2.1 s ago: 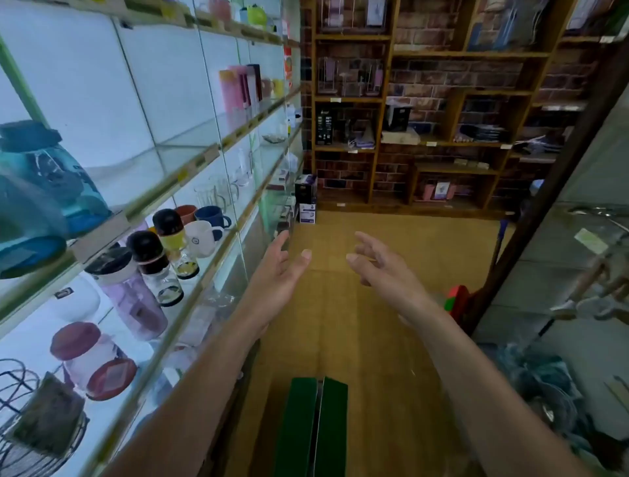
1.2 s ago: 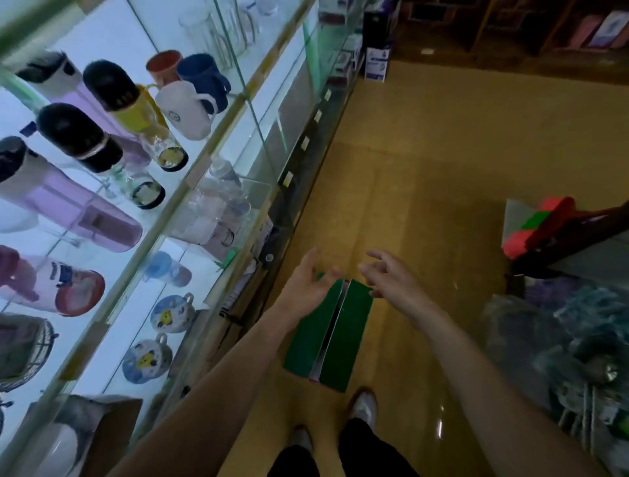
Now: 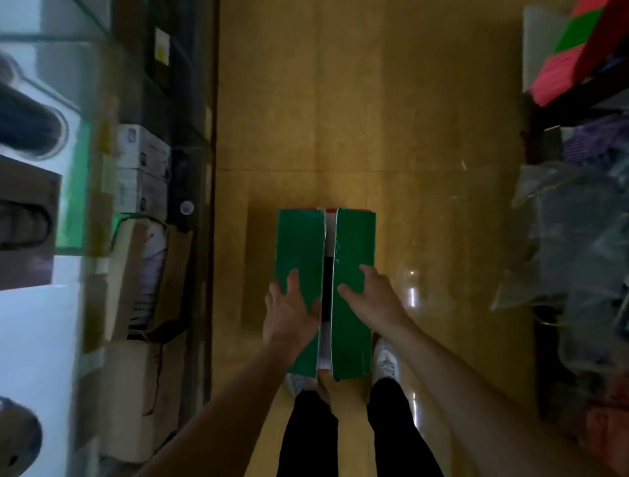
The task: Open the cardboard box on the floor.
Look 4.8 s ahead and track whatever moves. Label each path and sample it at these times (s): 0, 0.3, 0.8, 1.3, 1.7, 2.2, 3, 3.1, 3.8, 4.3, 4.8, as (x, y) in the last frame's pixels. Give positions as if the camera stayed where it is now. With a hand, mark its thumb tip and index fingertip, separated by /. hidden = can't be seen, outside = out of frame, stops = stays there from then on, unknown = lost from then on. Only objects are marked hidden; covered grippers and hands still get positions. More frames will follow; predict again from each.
green cardboard box: (326, 290) (326, 290) (327, 288) (326, 289) (329, 290) (325, 289) (348, 243) (357, 224) (368, 91) (347, 24) outside
left hand: (318, 299)/(291, 266) (325, 288)/(298, 258) (327, 288)/(296, 253) (319, 293)/(292, 259) (301, 288)/(281, 258) (286, 289)/(274, 269) (305, 237)/(295, 232) (311, 220)/(300, 217) (322, 75)/(312, 77) (298, 3)/(290, 6) outside
right hand: (338, 283)/(361, 262) (333, 283)/(361, 268) (329, 284)/(367, 268) (334, 290)/(369, 272) (359, 293)/(370, 285) (359, 295)/(368, 289) (403, 234)/(405, 237) (410, 214)/(414, 217) (430, 78)/(427, 83) (414, 4)/(411, 4) outside

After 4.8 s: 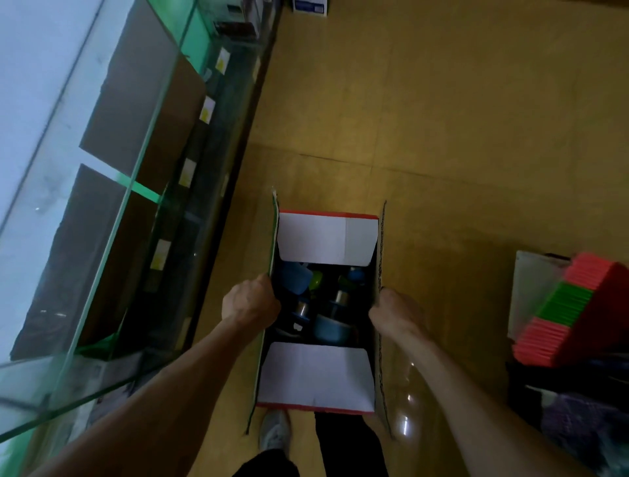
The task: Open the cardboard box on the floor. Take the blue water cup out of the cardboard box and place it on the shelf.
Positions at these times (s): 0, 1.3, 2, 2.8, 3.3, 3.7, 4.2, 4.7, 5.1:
green cardboard box: (322, 308) (305, 142) (317, 94) (318, 96) (320, 104) (322, 105) (332, 110) (329, 122) (325, 121)
left hand: (270, 291)/(267, 285) (266, 118)/(262, 117) (282, 79)/(277, 82) (290, 78)/(287, 81) (311, 78)/(300, 59) (340, 79)/(340, 68) (373, 104)/(379, 78) (367, 127)/(372, 105) (360, 122)/(361, 96)
right hand: (379, 306)/(377, 313) (359, 140)/(360, 145) (359, 87)/(357, 89) (353, 89)/(351, 89) (342, 85)/(344, 98) (343, 80)/(350, 84) (376, 89)/(384, 79) (373, 111)/(387, 108) (357, 111)/(357, 119)

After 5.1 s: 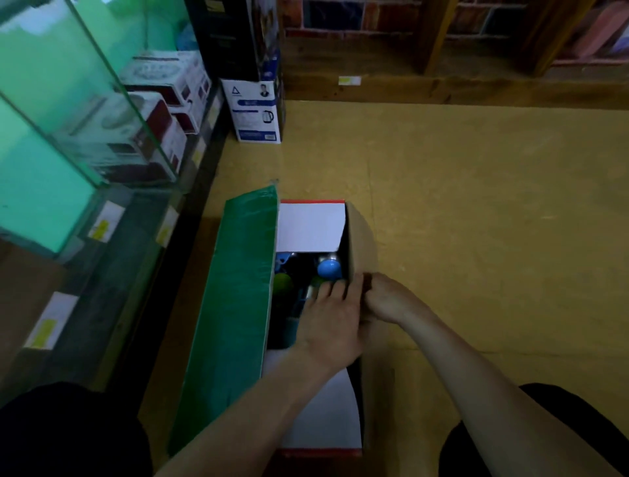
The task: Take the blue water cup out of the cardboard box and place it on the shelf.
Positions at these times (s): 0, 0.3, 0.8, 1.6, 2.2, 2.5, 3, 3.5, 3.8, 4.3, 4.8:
green cardboard box: (295, 320) (300, 318) (291, 318) (254, 323) (275, 319) (279, 316) (276, 313) (276, 313) (270, 310) (273, 297) (280, 301)
left hand: (367, 318)/(358, 265) (327, 286)/(322, 249) (261, 292)/(258, 237) (171, 282)/(127, 244) (212, 308)/(181, 276) (211, 303)/(214, 297) (230, 277)/(220, 246) (251, 246)/(249, 221) (252, 214)/(244, 193) (269, 208)/(261, 158) (280, 219)/(277, 195)
right hand: (353, 289)/(355, 300) (335, 272)/(333, 245) (269, 270)/(254, 251) (167, 278)/(156, 249) (188, 288)/(186, 279) (192, 289)/(190, 280) (250, 270)/(238, 249) (288, 276)/(268, 242) (285, 245)/(274, 217) (285, 215)/(277, 180) (291, 226)/(286, 194)

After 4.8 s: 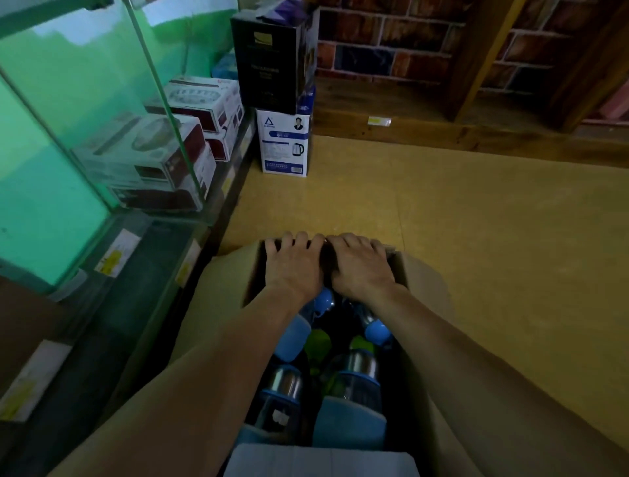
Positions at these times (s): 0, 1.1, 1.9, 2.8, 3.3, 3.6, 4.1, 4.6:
green cardboard box: (319, 369) (326, 373) (338, 426) (337, 447) (324, 407) (321, 399) stops
left hand: (321, 266)/(318, 237) (307, 412)/(302, 386) outside outside outside outside outside outside
right hand: (334, 275)/(329, 237) (322, 415)/(311, 391) outside outside outside outside outside outside

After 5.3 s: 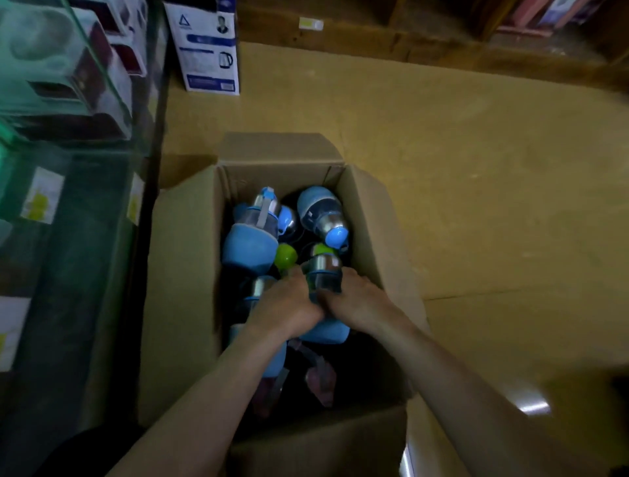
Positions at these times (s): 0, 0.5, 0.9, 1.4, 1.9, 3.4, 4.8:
blue water cup with steel lid: (324, 300) (321, 302) (327, 302) (332, 302) (341, 281) (339, 291) hidden
left hand: (327, 301)/(309, 278) (324, 312)/(308, 286) (336, 320)/(309, 264) (302, 228)/(306, 240) (302, 220)/(316, 244) (377, 309)/(319, 269) unknown
right hand: (312, 291)/(334, 283) (300, 286)/(331, 281) (305, 295)/(329, 273) (316, 311)/(318, 262) (338, 278)/(322, 243) (329, 289)/(325, 263) unknown

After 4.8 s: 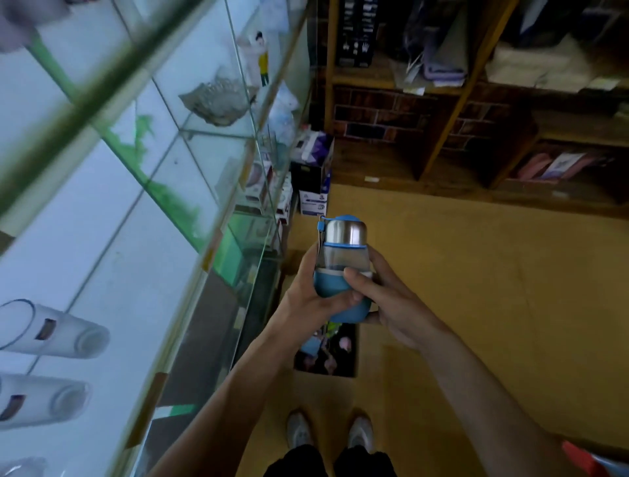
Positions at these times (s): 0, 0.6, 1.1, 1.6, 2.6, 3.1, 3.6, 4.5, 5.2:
blue water cup with steel lid: (343, 269) (284, 181) (196, 53) outside hidden hidden hidden hidden hidden
left hand: (358, 294)/(339, 245) (312, 220)/(279, 139) (233, 122)/outside (51, 87)/outside unknown
right hand: (346, 270)/(348, 240) (281, 194)/(290, 133) (197, 75)/outside outside unknown

